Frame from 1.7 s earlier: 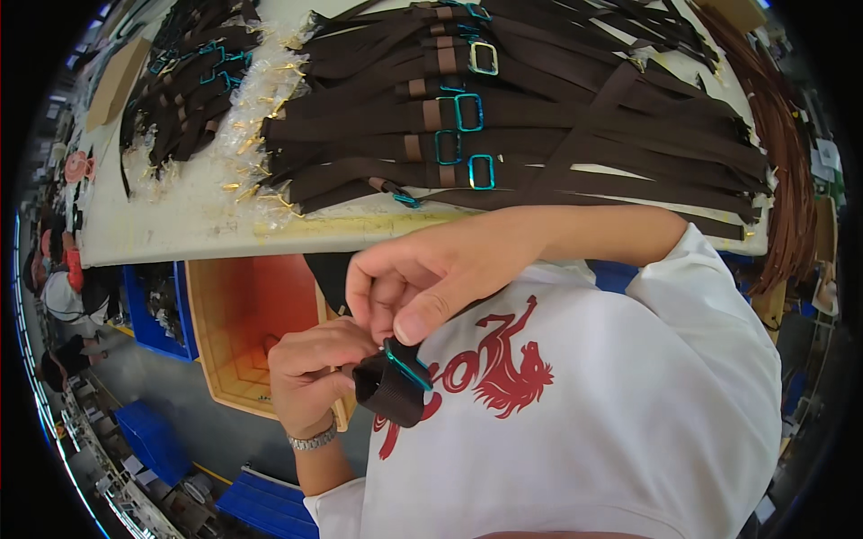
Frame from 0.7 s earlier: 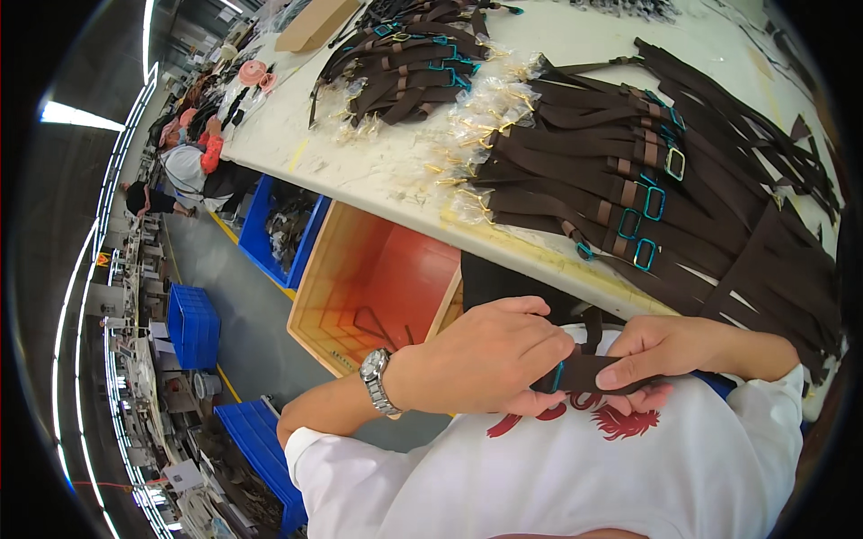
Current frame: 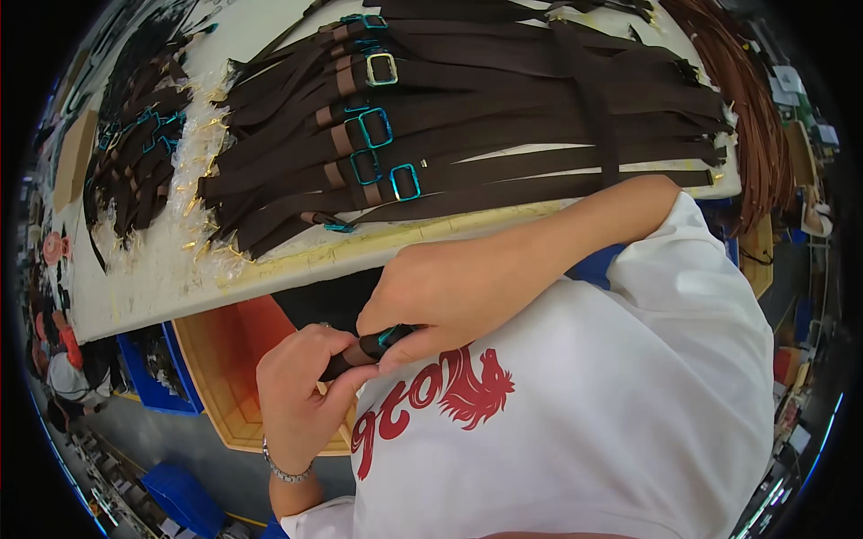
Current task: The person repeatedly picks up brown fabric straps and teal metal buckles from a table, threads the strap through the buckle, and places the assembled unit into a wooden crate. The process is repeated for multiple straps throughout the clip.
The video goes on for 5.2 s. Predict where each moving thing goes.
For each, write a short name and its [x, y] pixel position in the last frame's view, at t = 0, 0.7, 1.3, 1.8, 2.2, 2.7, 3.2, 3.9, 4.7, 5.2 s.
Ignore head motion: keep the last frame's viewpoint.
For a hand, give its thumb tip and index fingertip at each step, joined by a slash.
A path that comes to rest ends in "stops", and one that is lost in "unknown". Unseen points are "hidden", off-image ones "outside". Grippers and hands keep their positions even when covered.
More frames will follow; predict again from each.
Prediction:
long brown fabric strap: [601, 128] [615, 143] outside [562, 19] [525, 43] [525, 43] [525, 43] [525, 43] hidden hidden
teal buckle on short brown strap: [387, 337] [586, 284] [177, 100] [309, 93] [355, 66] stops
brown strap with fitted buckle: hidden outside outside outside outside outside outside outside [486, 21] [487, 21]
left hand: [381, 370]/[353, 348] [356, 353]/[347, 364] [96, 170]/[103, 201] [229, 140]/[220, 152] [255, 151]/[253, 144] [240, 193]/[244, 188] [272, 48]/[273, 30] [204, 4]/outside [255, 102]/[273, 64] [262, 106]/[277, 78]
right hand: [400, 372]/[405, 339] [420, 381]/[422, 354] [711, 3]/[707, 25] [655, 19]/[660, 30] [411, 27]/[416, 13] outside unknown

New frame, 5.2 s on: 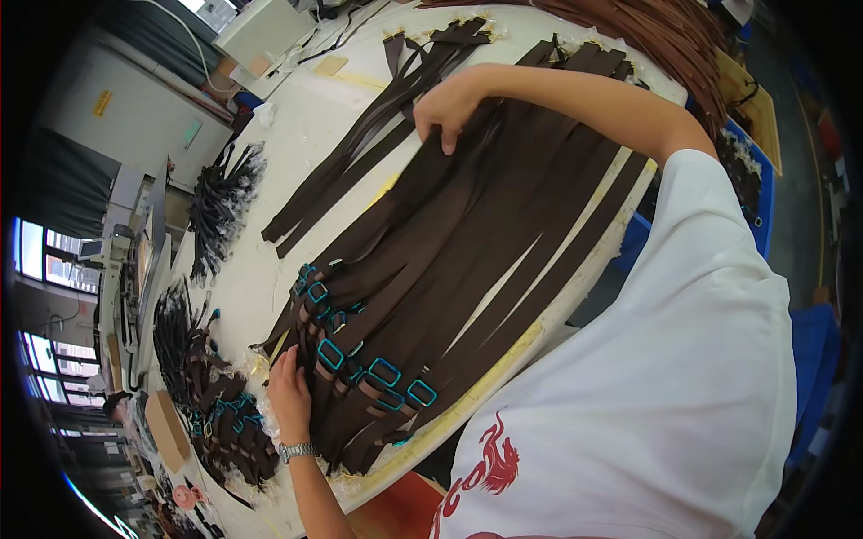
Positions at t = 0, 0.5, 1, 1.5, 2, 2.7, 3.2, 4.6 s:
long brown fabric strap: hidden [260, 142] [292, 209] [300, 239] [346, 408] [327, 430] [364, 410] [478, 381]
teal buckle on short brown strap: hidden hidden hidden hidden hidden [231, 432] [190, 471] [389, 490]
brown strap with fitted buckle: [384, 209] [362, 222] hidden hidden hidden hidden hidden hidden
left hand: [299, 370]/[293, 347] [291, 372]/[281, 345] [173, 410]/[193, 411] [251, 452]/[271, 460] [324, 418]/[343, 414] [245, 435]/[235, 428] [199, 473]/[196, 473] [412, 494]/[363, 479]
right hand: [446, 148]/[436, 143] [209, 171]/[211, 177] [295, 229]/[306, 219] outside [369, 432]/[363, 428] [333, 457]/[360, 474] [382, 456]/[401, 465] [398, 495]/[404, 482]

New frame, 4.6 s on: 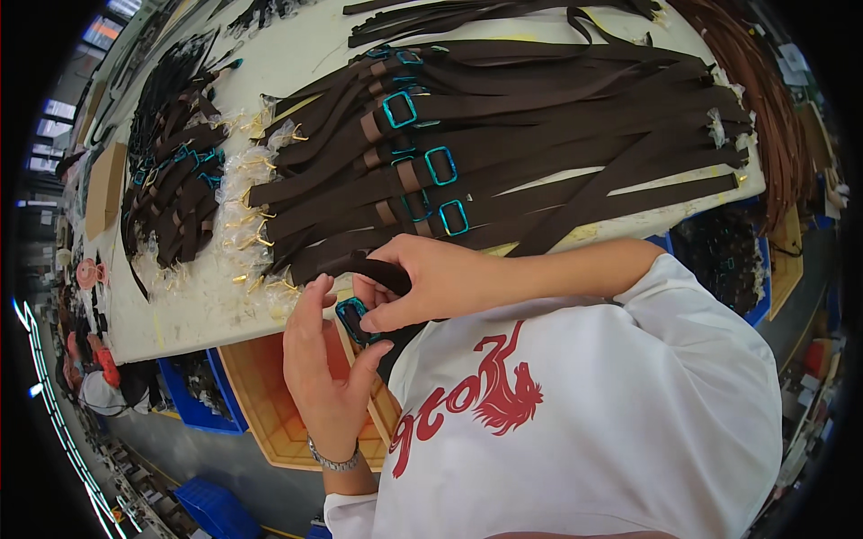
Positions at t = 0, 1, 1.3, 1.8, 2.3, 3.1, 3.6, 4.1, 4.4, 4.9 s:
long brown fabric strap: [553, 229] [566, 217] [527, 248] [505, 267] [507, 267] [520, 271] [519, 267] [357, 360] [373, 400] [496, 350]
teal buckle on short brown strap: [355, 321] [384, 326] [412, 343] [430, 363] [419, 356] [399, 354] [380, 347] [337, 378] [382, 376] [414, 386]
left hand: [372, 342]/[332, 289] [392, 348]/[360, 296] [424, 360]/[398, 315] [440, 386]/[421, 340] [437, 379]/[407, 335] [412, 372]/[392, 372] [282, 368]/[305, 364] [306, 448]/[326, 438] [353, 432]/[357, 432] [362, 396]/[365, 390]
right hand: [368, 331]/[381, 317] [416, 315]/[441, 340] [422, 341]/[448, 362] [441, 368]/[458, 385] [429, 359]/[451, 373] [419, 359]/[392, 338] [404, 357]/[393, 331] [371, 384]/[326, 364] [408, 385]/[371, 376] [430, 403]/[413, 386]

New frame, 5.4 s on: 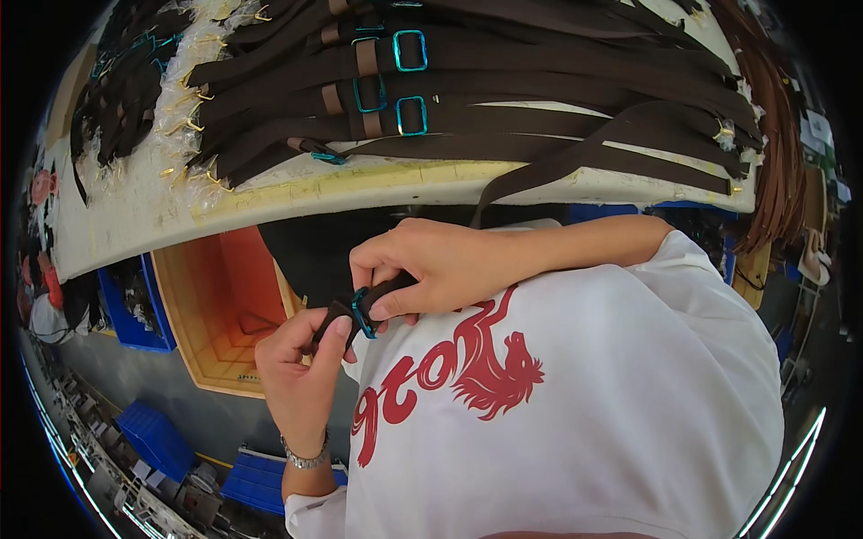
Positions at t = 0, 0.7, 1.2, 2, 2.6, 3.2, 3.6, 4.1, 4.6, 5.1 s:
long brown fabric strap: [496, 191] [444, 213] [431, 220] [428, 224] [460, 210] [494, 202] [479, 206] [475, 202] [444, 218] [420, 233]
teal buckle on short brown strap: [361, 313] [337, 353] [308, 339] [312, 342] [345, 333] [365, 327] [362, 328] [355, 330] [371, 348] [370, 355]
left hand: [345, 323]/[347, 327] [332, 365]/[332, 368] [304, 339]/[313, 341] [310, 342]/[319, 331] [343, 342]/[350, 324] [357, 331]/[366, 326] [350, 328]/[356, 330] [345, 326]/[353, 330] [360, 346]/[357, 329] [370, 327]/[374, 314]
right hand: [381, 318]/[386, 301] [343, 353]/[347, 338] [330, 355]/[306, 320] [334, 362]/[309, 319] [372, 359]/[341, 318] [401, 351]/[370, 307] [392, 350]/[360, 308] [384, 348]/[351, 310] [399, 362]/[373, 332] [388, 367]/[376, 334]

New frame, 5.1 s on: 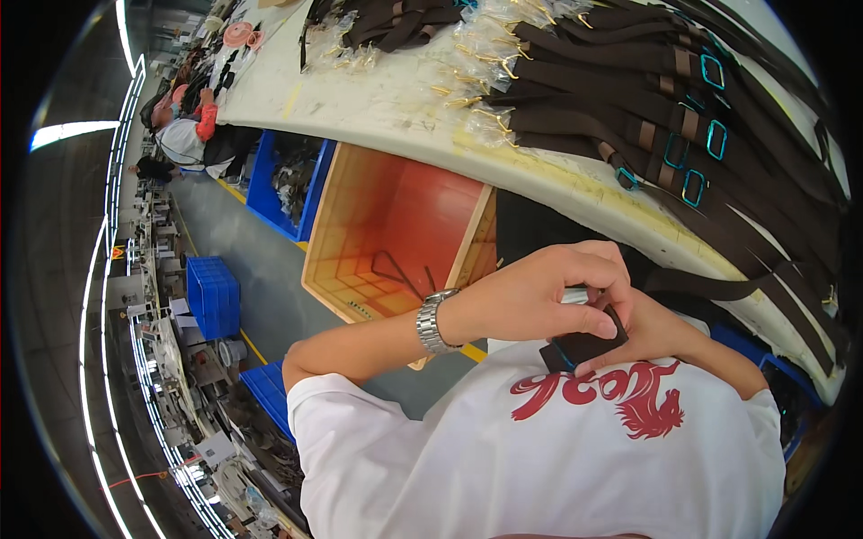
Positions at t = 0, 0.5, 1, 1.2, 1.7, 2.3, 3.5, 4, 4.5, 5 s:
long brown fabric strap: [674, 282] [559, 312] [694, 277] [692, 280] [672, 283] [653, 281] [665, 276] stops
teal buckle on short brown strap: [562, 356] [495, 344] [543, 324] [529, 325] [530, 343] [511, 353] [525, 327] [527, 328] [534, 318] [544, 314]
left hand: [604, 331]/[615, 323] [512, 290]/[519, 287] [532, 309]/[535, 300] [531, 300]/[530, 293] [526, 302]/[524, 298] [501, 316]/[504, 314] [530, 288]/[534, 290] [535, 290]/[537, 298] [536, 281]/[531, 281] [521, 288]/[520, 271]
right hand: [575, 374]/[575, 341] [577, 323]/[566, 293] [567, 292]/[563, 263] [567, 282]/[576, 258] [548, 241]/[536, 253] [509, 262]/[496, 253] [519, 279]/[526, 280] [532, 246]/[519, 259] [533, 250]/[516, 270] [529, 256]/[517, 281]

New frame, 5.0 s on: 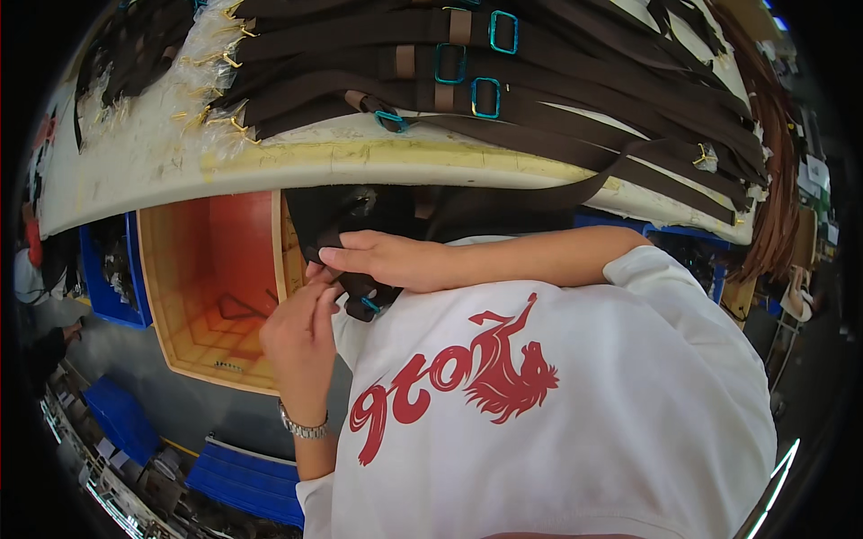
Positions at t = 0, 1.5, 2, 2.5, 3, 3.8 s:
long brown fabric strap: [485, 205] [496, 224] [501, 222] [517, 214] [508, 218] [526, 210]
teal buckle on short brown strap: [368, 305] [381, 332] [364, 321] [372, 354] [388, 359] [410, 336]
left hand: [330, 289]/[321, 273] [344, 339]/[335, 341] [373, 332]/[359, 323] [379, 365]/[352, 303] [425, 375]/[415, 318] [416, 375]/[389, 334]
right hand: [322, 252]/[327, 282] [436, 364]/[426, 348] [396, 342]/[386, 312] [410, 368]/[446, 356] [470, 350]/[493, 359] [452, 371]/[427, 347]

